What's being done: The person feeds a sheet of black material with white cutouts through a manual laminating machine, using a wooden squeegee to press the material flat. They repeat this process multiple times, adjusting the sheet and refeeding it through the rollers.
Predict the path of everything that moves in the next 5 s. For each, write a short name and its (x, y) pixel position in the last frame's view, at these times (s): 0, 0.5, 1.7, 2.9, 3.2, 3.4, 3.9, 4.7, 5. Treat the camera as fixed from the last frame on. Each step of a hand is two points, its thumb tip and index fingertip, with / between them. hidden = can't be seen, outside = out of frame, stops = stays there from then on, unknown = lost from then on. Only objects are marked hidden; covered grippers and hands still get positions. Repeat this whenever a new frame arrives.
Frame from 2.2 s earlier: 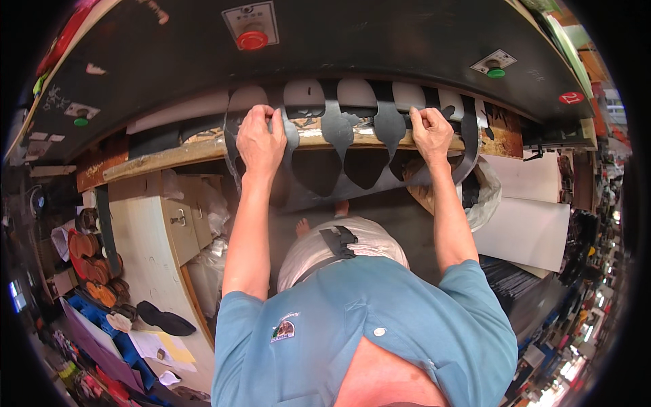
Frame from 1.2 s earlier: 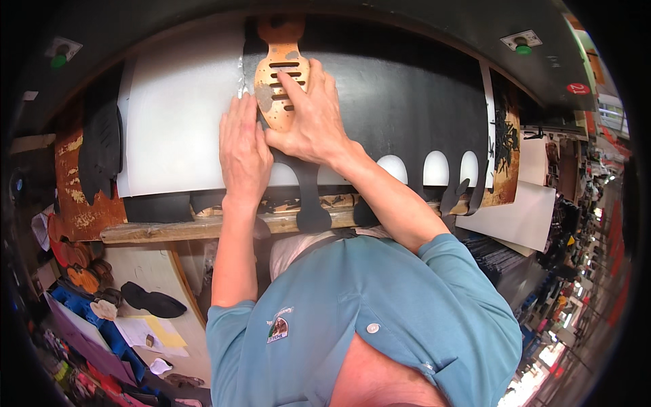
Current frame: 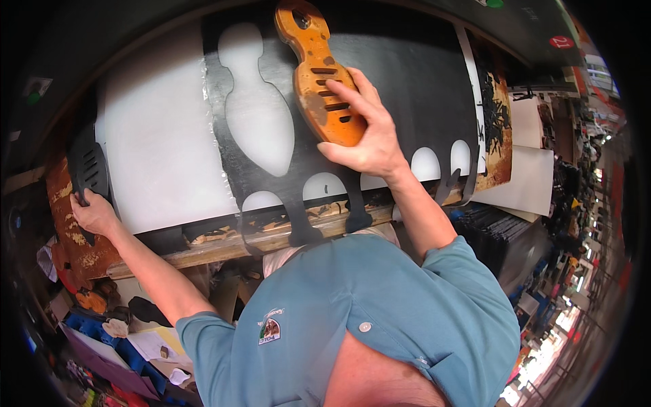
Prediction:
wooden sole-shaped cutting die: (319, 75) (315, 84) hidden (330, 67) (347, 73) (368, 73) (377, 69) (380, 118) (380, 118)
black slotted insole piece: hidden hidden hidden hidden hidden (304, 101) (85, 168) (86, 184) (86, 184)
left hand: (84, 189)/(72, 192) (281, 214)/(281, 213) (324, 193)/(316, 191) (297, 146)/(293, 123) (366, 134)/(355, 118) (301, 117)/(299, 135) (87, 178)/(69, 190) (319, 203)/(320, 206) (330, 204)/(327, 197)
right hand: (326, 148)/(328, 87) (312, 141)/(334, 94) (399, 167)/(402, 170) (340, 129)/(341, 70) (373, 120)/(358, 71) (396, 107)/(369, 66) (373, 125)/(380, 79) (504, 97)/(501, 96) (466, 144)/(463, 143)

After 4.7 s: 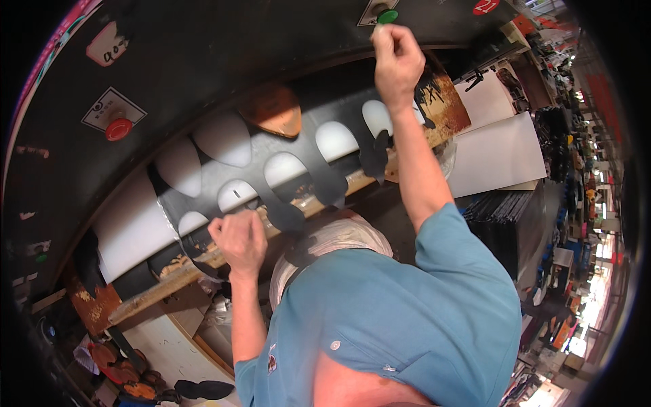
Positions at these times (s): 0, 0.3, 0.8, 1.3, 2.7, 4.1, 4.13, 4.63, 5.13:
wooden sole-shaped cutting die: (275, 110) (275, 110) (275, 110) (275, 110) (301, 58) (322, 99) stops
left hand: (252, 214)/(252, 216) (258, 211)/(248, 203) (264, 194)/(246, 192) (271, 201)/(259, 196) (133, 177)/(132, 176) (268, 204)/(263, 207) (269, 204)/(263, 207) (268, 198)/(253, 197) (275, 196)/(259, 194)
right hand: (375, 32)/(375, 34) (376, 102)/(376, 104) (337, 154)/(344, 153) (340, 145)/(342, 141) (325, 85)/(314, 63) (374, 46)/(375, 49) (375, 60)/(377, 63) (351, 149)/(360, 153) (355, 147)/(361, 149)

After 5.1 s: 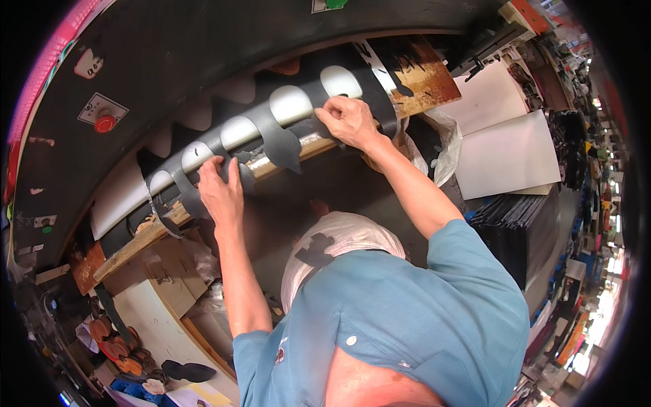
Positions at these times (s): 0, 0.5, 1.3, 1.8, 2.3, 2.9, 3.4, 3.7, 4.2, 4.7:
wooden sole-shaped cutting die: (286, 67) (264, 43) (276, 14) (275, 10) (295, 2) (296, 6) (312, 15) (324, 29) stops
black sheet with cutouts: (264, 122) (264, 122) (264, 122) (264, 122) (264, 122) (264, 122) (264, 122) (264, 122) (256, 116) (247, 115)
black slotted insole piece: hidden hidden hidden (232, 80) (88, 185) (92, 195) stops
left hand: (234, 162)/(218, 159) (212, 135)/(209, 134) (305, 58)/(298, 56) (210, 92)/(210, 93) (82, 199)/(76, 204) (147, 150)/(145, 140) (251, 172)/(248, 164) (224, 171)/(212, 169) (193, 189)/(192, 191) (194, 174)/(200, 195)
right hand: (318, 111)/(328, 115) (267, 74)/(277, 41) (297, 36)/(290, 22) (292, 42)/(285, 26) (311, 45)/(311, 20) (323, 65)/(329, 30) (325, 53)/(343, 32) (350, 54)/(361, 45) (336, 56)/(344, 49) (330, 56)/(338, 50)

